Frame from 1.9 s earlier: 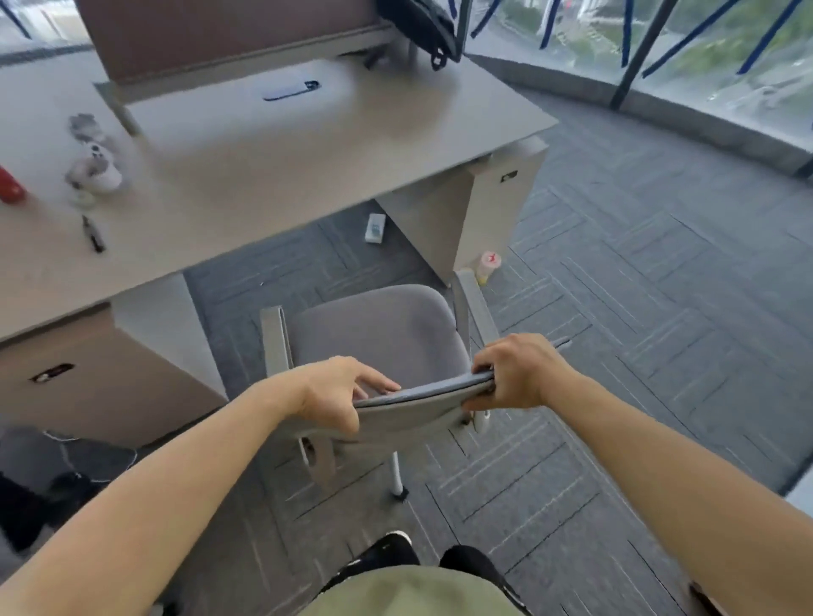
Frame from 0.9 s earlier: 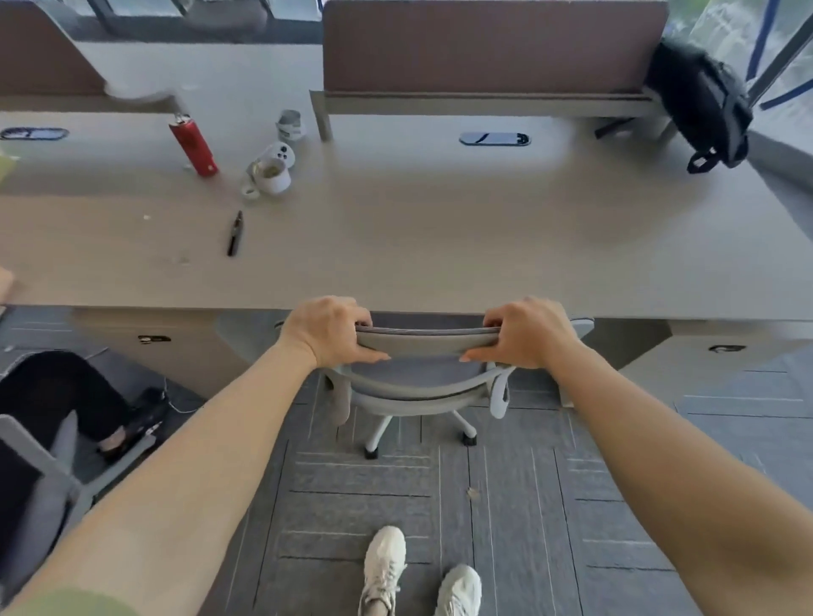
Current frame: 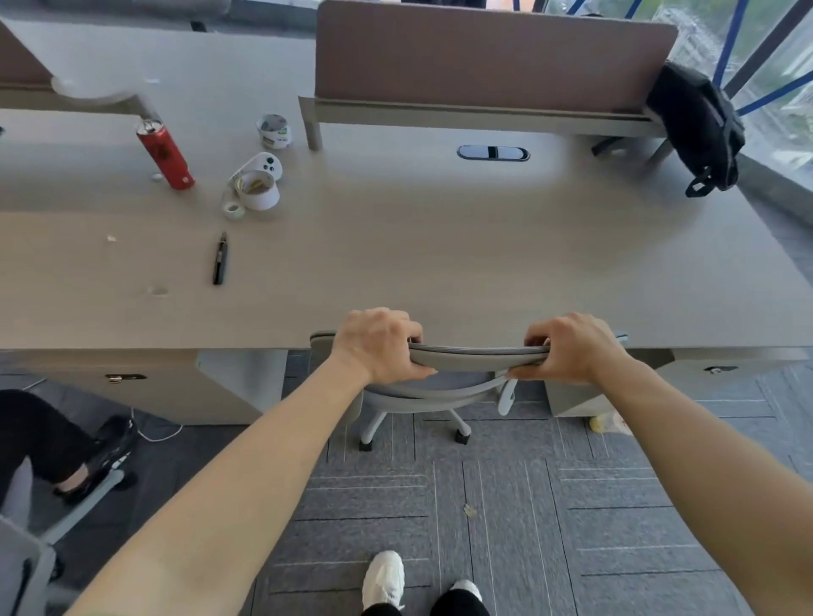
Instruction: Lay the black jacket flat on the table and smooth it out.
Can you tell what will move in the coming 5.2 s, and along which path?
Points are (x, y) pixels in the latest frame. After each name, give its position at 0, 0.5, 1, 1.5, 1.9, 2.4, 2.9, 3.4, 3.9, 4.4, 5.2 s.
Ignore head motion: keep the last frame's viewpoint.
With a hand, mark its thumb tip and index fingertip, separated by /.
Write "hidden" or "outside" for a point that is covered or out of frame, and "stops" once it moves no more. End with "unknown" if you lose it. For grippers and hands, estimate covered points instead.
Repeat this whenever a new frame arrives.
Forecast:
gray office chair: (438, 378) (454, 374) (559, 432) hidden hidden hidden hidden hidden hidden hidden hidden
left hand: (436, 366)/(414, 347) (448, 361)/(427, 331) (774, 385)/(745, 361) outside outside outside outside outside (781, 19)/(773, 26) outside outside
right hand: (507, 370)/(530, 355) (517, 362)/(536, 344) outside outside outside outside outside outside outside outside outside

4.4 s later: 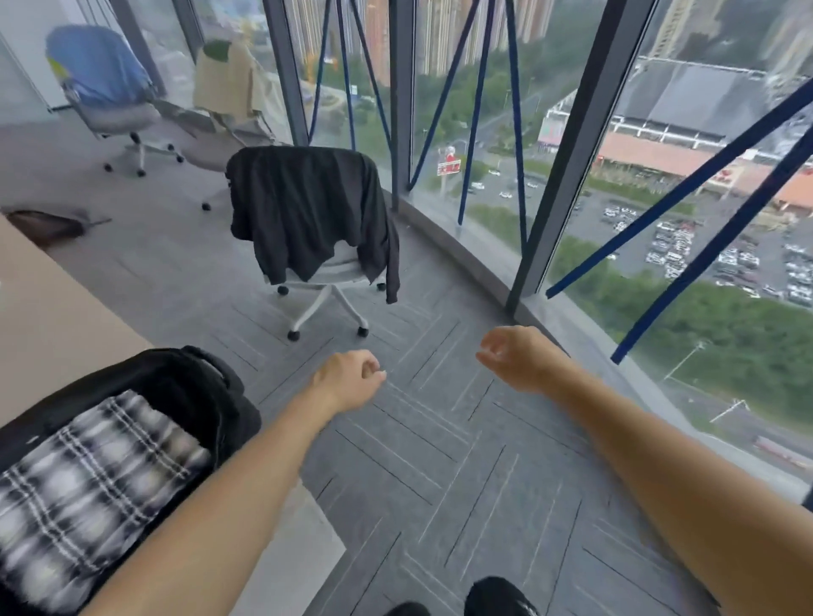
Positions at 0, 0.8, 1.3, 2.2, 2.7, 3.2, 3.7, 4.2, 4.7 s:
black jacket: (311, 207) (311, 207) (311, 205) (339, 219) (355, 201) (343, 175) (369, 275) (378, 321) (364, 299)
left hand: (385, 371)/(378, 369) (382, 186)/(372, 184) (364, 155)/(349, 153) (354, 142)/(358, 145) (384, 167)/(375, 172) (383, 167)/(379, 149) (375, 219)/(377, 221) (369, 263)/(362, 262) (370, 221)/(370, 219)
right hand: (481, 351)/(484, 352) (427, 164)/(427, 164) (386, 145)/(386, 143) (321, 147)/(323, 162) (347, 123)/(354, 132) (402, 131)/(402, 139) (397, 202)/(378, 205) (384, 188)/(386, 194) (357, 189)/(359, 191)

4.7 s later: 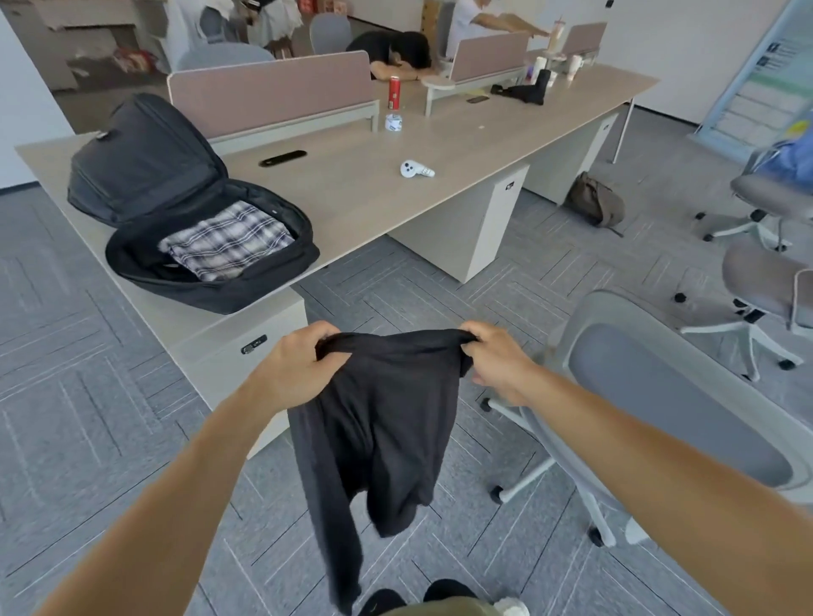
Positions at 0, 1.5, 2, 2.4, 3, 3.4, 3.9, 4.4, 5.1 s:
black jacket: (381, 419) (478, 205) (478, 155) (485, 139) (472, 111) (376, 113) (336, 167) stops
left hand: (342, 347)/(345, 346) (454, 232)/(441, 243) (439, 224)/(432, 226) (456, 202)/(448, 176) (448, 176)/(437, 189) (334, 99)/(323, 92) (289, 138)/(271, 135) (365, 178)/(356, 194) (334, 179)/(311, 183)
right hand: (469, 347)/(449, 344) (471, 164)/(490, 147) (511, 115)/(515, 122) (505, 102)/(498, 100) (480, 70)/(479, 70) (368, 49)/(371, 43) (294, 108)/(294, 112) (371, 184)/(377, 189) (382, 192)/(384, 193)

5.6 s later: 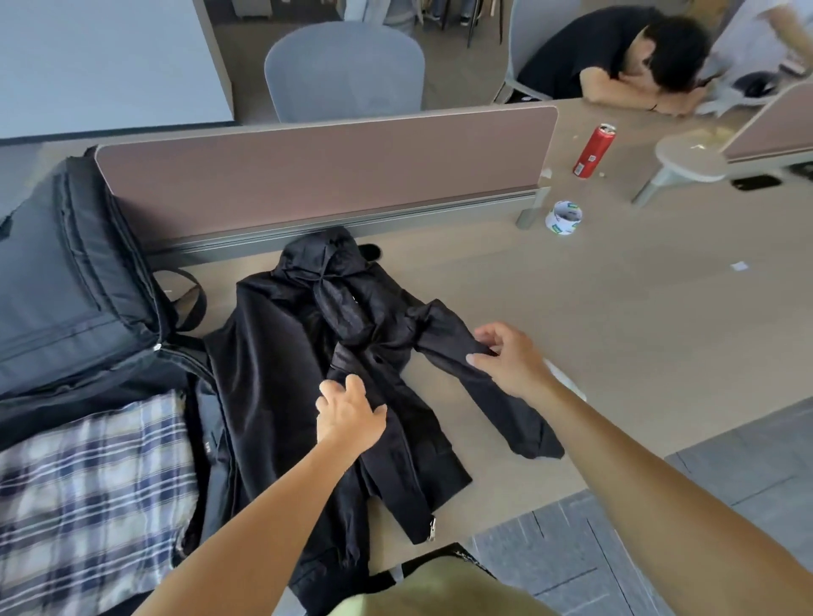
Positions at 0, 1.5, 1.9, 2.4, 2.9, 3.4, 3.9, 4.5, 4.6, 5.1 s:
black jacket: (337, 387) (383, 352) (414, 320) (401, 325) (397, 325) (406, 335) (419, 345) (409, 372) (413, 371) (420, 382)
left hand: (385, 404)/(360, 392) (389, 300)/(379, 280) (476, 316)/(472, 289) (464, 322)/(451, 301) (458, 326)/(468, 325) (440, 362)/(405, 343) (468, 409)/(452, 414) (457, 438)/(458, 434) (465, 460)/(467, 446) (448, 454)/(458, 454)
right hand: (471, 357)/(474, 338) (608, 263)/(600, 265) (636, 258)/(619, 223) (588, 284)/(584, 273) (563, 289)/(547, 281) (535, 276)/(532, 275) (472, 379)/(485, 384) (528, 392)/(528, 402) (556, 401)/(552, 410) (536, 432)/(548, 445)

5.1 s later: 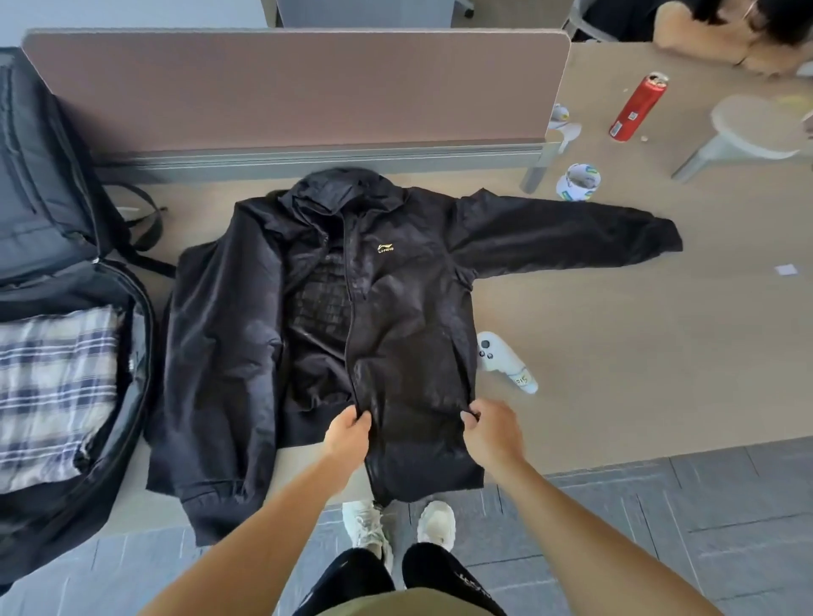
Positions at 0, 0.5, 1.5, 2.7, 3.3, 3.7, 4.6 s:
black jacket: (343, 337) (354, 342) (364, 364) (358, 362) (361, 364) (345, 354) (319, 307)
left hand: (367, 415)/(378, 417) (378, 370)/(388, 389) (430, 505)/(406, 480) (359, 445)/(358, 440) (352, 377)/(362, 349) (330, 341)/(325, 328) (276, 206)/(285, 213)
right hand: (468, 411)/(474, 426) (486, 429)/(472, 440) (529, 435)/(520, 446) (467, 475)/(460, 442) (480, 438)/(468, 438) (376, 313)/(375, 310) (380, 188)/(375, 215)

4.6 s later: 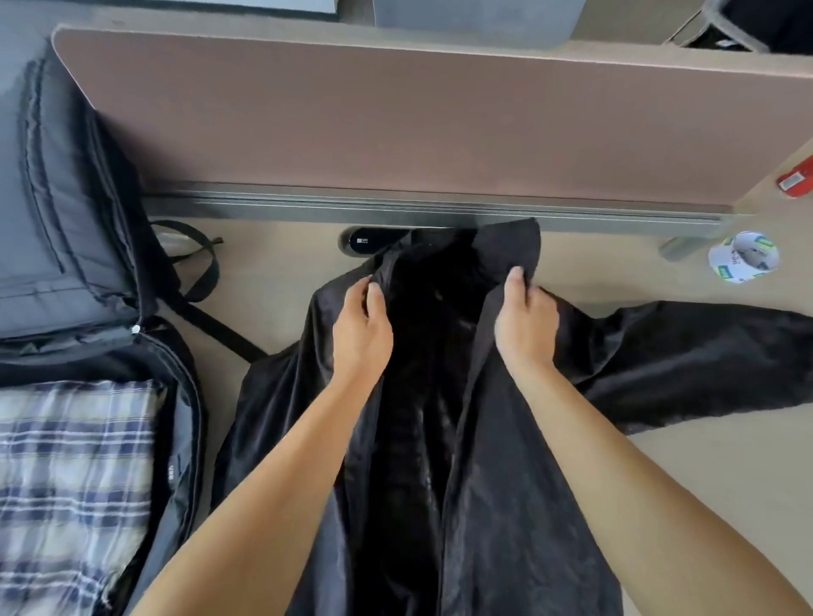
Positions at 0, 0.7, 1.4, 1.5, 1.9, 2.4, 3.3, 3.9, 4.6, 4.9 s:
black jacket: (426, 445) (431, 425) (431, 444) (423, 455) (441, 460) (440, 504) (380, 602) (334, 587) outside outside
left hand: (375, 284)/(380, 286) (404, 283)/(376, 253) (398, 374)/(390, 353) (391, 438)/(369, 425) (283, 563)/(196, 570) outside outside outside outside outside
right hand: (515, 270)/(502, 305) (471, 395)/(470, 358) (454, 400)/(464, 377) (429, 420)/(438, 421) (394, 461)/(398, 447) (353, 544)/(369, 490) (207, 608)/(224, 525) (308, 587)/(308, 561) outside outside

